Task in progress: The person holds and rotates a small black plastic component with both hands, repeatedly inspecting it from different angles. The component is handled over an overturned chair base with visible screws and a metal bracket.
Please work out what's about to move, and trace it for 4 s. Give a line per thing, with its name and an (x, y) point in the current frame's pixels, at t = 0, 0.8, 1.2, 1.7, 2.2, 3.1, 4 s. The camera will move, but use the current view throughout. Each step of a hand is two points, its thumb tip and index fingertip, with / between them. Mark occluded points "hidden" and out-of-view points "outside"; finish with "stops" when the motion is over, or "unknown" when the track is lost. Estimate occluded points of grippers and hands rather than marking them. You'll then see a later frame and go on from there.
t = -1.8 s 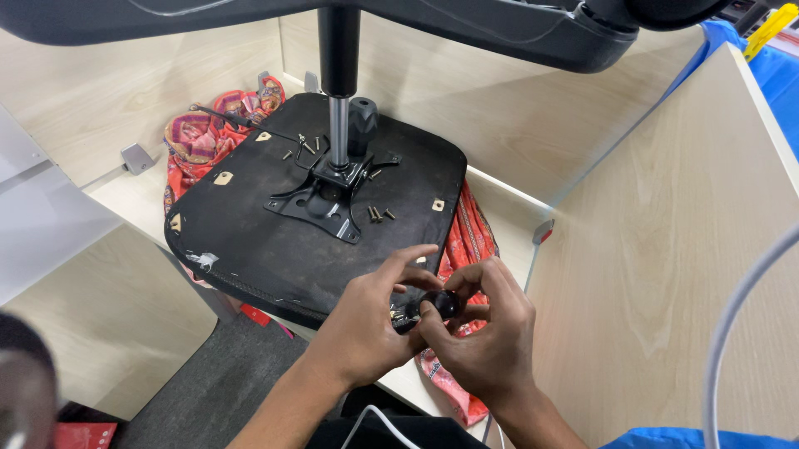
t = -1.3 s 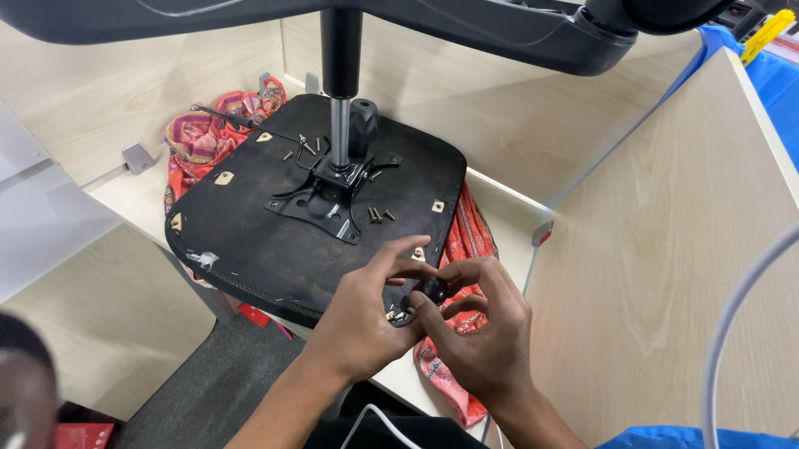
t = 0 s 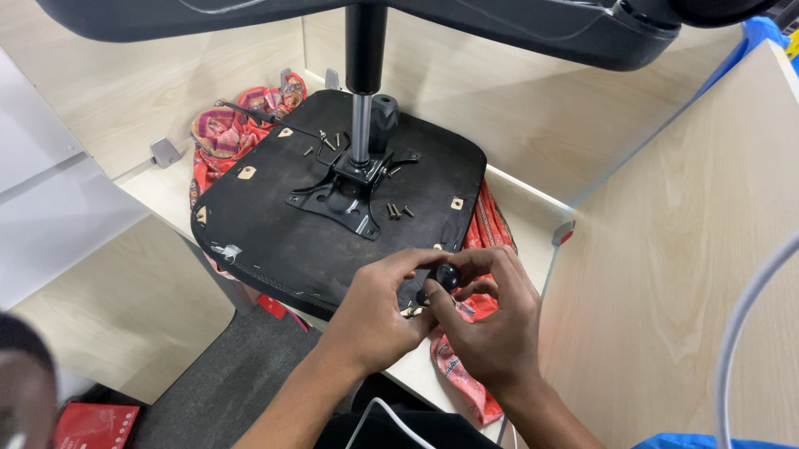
black-handled screwdriver: (443, 278) (445, 274) (441, 273) (440, 273) (437, 277) (450, 273) (446, 260)
left hand: (445, 306)/(448, 255) (442, 305)/(441, 249) (441, 301)/(445, 253) (444, 298)/(444, 250) (441, 302)/(443, 255) (455, 295)/(447, 240) (444, 284)/(439, 236)
right hand: (432, 285)/(454, 263) (428, 281)/(453, 257) (424, 283)/(454, 259) (430, 288)/(454, 261) (431, 291)/(451, 262) (446, 280)/(453, 252) (440, 264)/(439, 232)

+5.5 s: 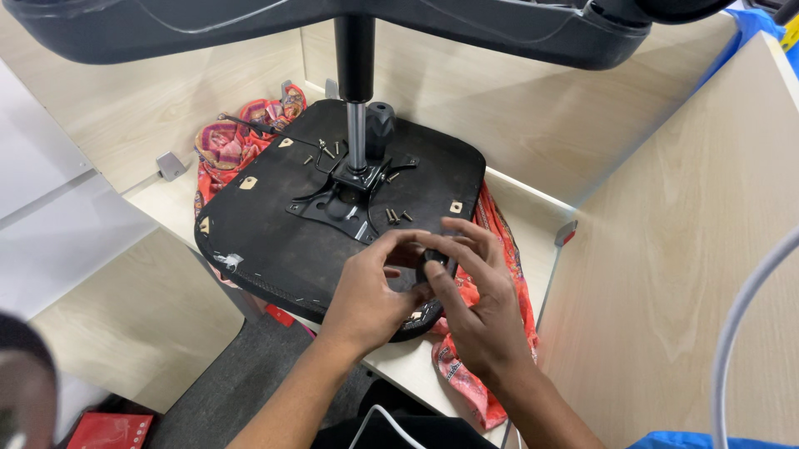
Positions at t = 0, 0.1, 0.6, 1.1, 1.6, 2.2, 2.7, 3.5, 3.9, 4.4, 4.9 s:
left hand: (435, 288)/(425, 244) (430, 294)/(422, 253) (432, 295)/(424, 257) (442, 283)/(442, 232) (435, 273)/(438, 233) (429, 290)/(417, 253) (423, 287)/(412, 255) (431, 288)/(423, 254) (427, 287)/(421, 252) (431, 291)/(420, 253) (439, 289)/(432, 241)
right hand: (428, 270)/(426, 238) (423, 273)/(425, 241) (422, 274)/(429, 244) (431, 263)/(433, 222) (434, 261)/(428, 231) (415, 269)/(418, 237) (419, 263)/(418, 243) (425, 266)/(425, 244) stops

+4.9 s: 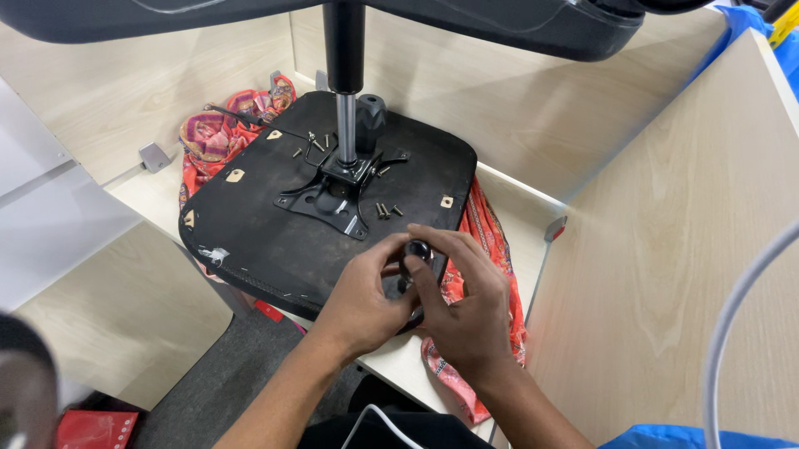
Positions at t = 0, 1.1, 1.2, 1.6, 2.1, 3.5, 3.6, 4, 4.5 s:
left hand: (428, 284)/(421, 236) (426, 287)/(410, 253) (434, 284)/(422, 243) (435, 293)/(421, 250) (432, 285)/(432, 236) (431, 273)/(431, 228) (421, 279)/(415, 240) (419, 272)/(422, 237) (421, 277)/(406, 245)
right hand: (411, 264)/(414, 235) (416, 268)/(422, 233) (419, 267)/(421, 232) (419, 268)/(419, 235) (427, 263)/(425, 229) (431, 252)/(420, 223) (417, 257)/(415, 224) (426, 254)/(416, 222) (411, 261)/(408, 226)

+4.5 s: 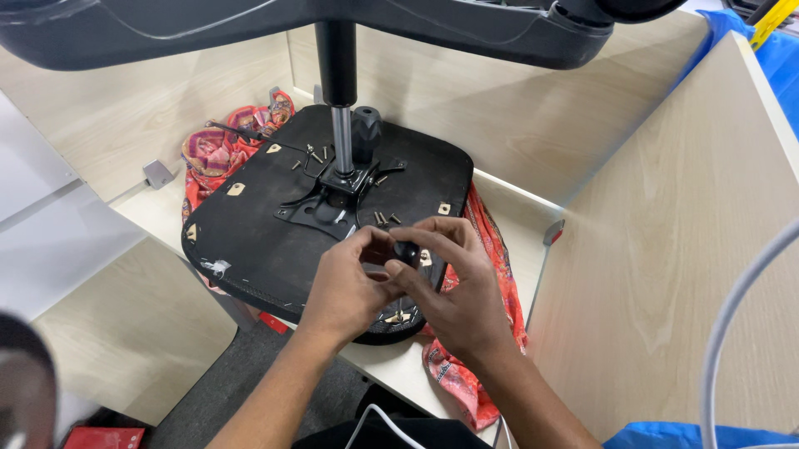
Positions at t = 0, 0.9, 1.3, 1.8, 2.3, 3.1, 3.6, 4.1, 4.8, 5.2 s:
left hand: (410, 281)/(396, 250) (407, 281)/(394, 250) (408, 286)/(393, 251) (407, 273)/(396, 245) (401, 271)/(412, 234) (401, 267)/(407, 236) (405, 276)/(393, 249) (418, 276)/(411, 236) (409, 275)/(395, 245) (405, 278)/(391, 254)
right hand: (399, 266)/(395, 231) (400, 260)/(399, 231) (398, 261)/(399, 229) (399, 257)/(395, 221) (407, 252)/(399, 215) (411, 251)/(401, 214) (400, 251)/(399, 216) (405, 250)/(402, 219) (394, 261)/(399, 219) (399, 257)/(398, 218)

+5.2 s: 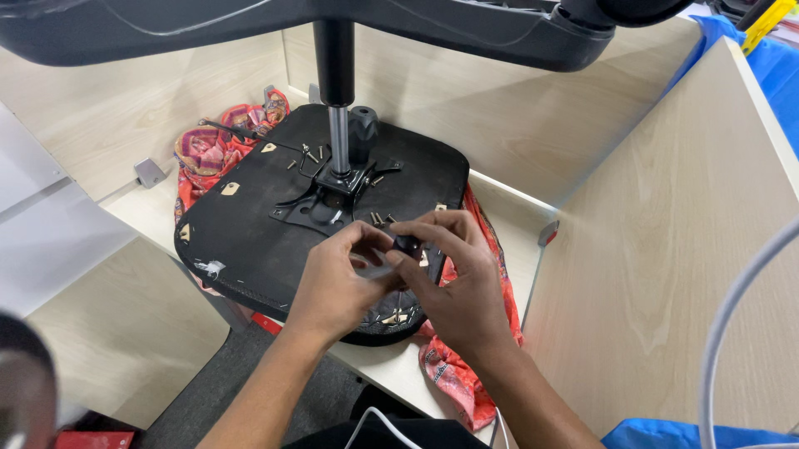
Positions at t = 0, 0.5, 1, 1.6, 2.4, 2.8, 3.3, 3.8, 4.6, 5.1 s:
black-handled screwdriver: (406, 246) (402, 243) (402, 240) (401, 245) (395, 245) (393, 245) (399, 240) (405, 238) (383, 232) (349, 209)
small metal screw: (398, 313) (398, 313) (398, 313) (398, 313) (398, 313) (398, 313) (398, 313) (398, 313) (395, 302) (404, 276)
left hand: (403, 278)/(389, 255) (410, 276)/(410, 240) (407, 268)/(414, 230) (400, 277)/(388, 245) (397, 278)/(379, 249) (395, 275)/(380, 253) (404, 273)/(391, 242) (407, 258)/(400, 227) (389, 251)/(382, 224) (359, 227)/(342, 195)
right hand: (398, 257)/(397, 219) (395, 260)/(396, 214) (406, 250)/(397, 213) (393, 255)/(391, 220) (391, 258)/(390, 219) (391, 261)/(388, 218) (391, 252)/(390, 208) (442, 238)/(431, 212) (395, 307)/(398, 297) (400, 280)/(405, 272)

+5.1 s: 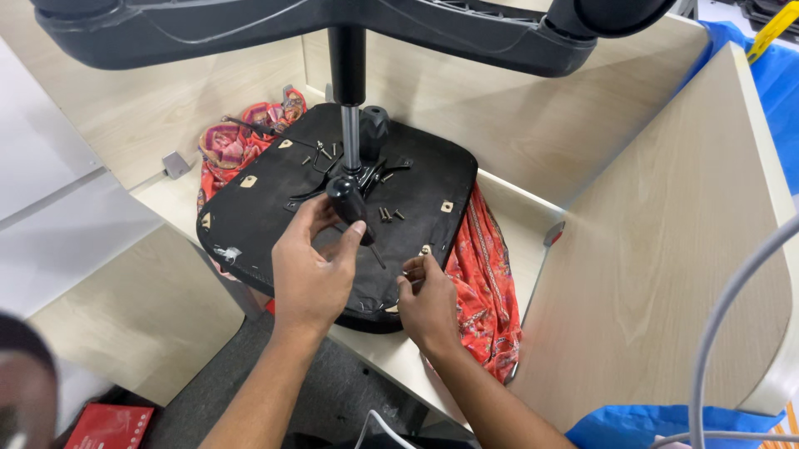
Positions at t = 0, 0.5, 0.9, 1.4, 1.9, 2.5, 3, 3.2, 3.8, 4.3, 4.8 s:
black-handled screwdriver: (351, 208) (350, 206) (365, 190) (373, 198) (431, 181) (438, 184) (438, 185) (438, 187) (437, 185) (436, 185) (427, 187)
small metal screw: (404, 274) (412, 255) (405, 224) hidden hidden hidden hidden hidden hidden hidden hidden
left hand: (360, 226)/(345, 195) (357, 223)/(347, 195) (369, 209)/(362, 183) (372, 217)/(371, 191) (402, 213)/(421, 175) (400, 218)/(432, 181) (399, 222)/(433, 183) (401, 222)/(432, 183) (400, 221)/(430, 183) (423, 194)/(441, 161) (423, 205)/(423, 191)
right hand: (401, 278)/(407, 270) (414, 255)/(415, 249) (411, 223)/(415, 211) (399, 190)/(399, 182) (419, 184)/(432, 153) (426, 188)/(438, 161) (426, 191)/(439, 163) (426, 191)/(440, 163) (427, 189)/(437, 163) (427, 193)/(438, 162) (425, 181)/(425, 164)

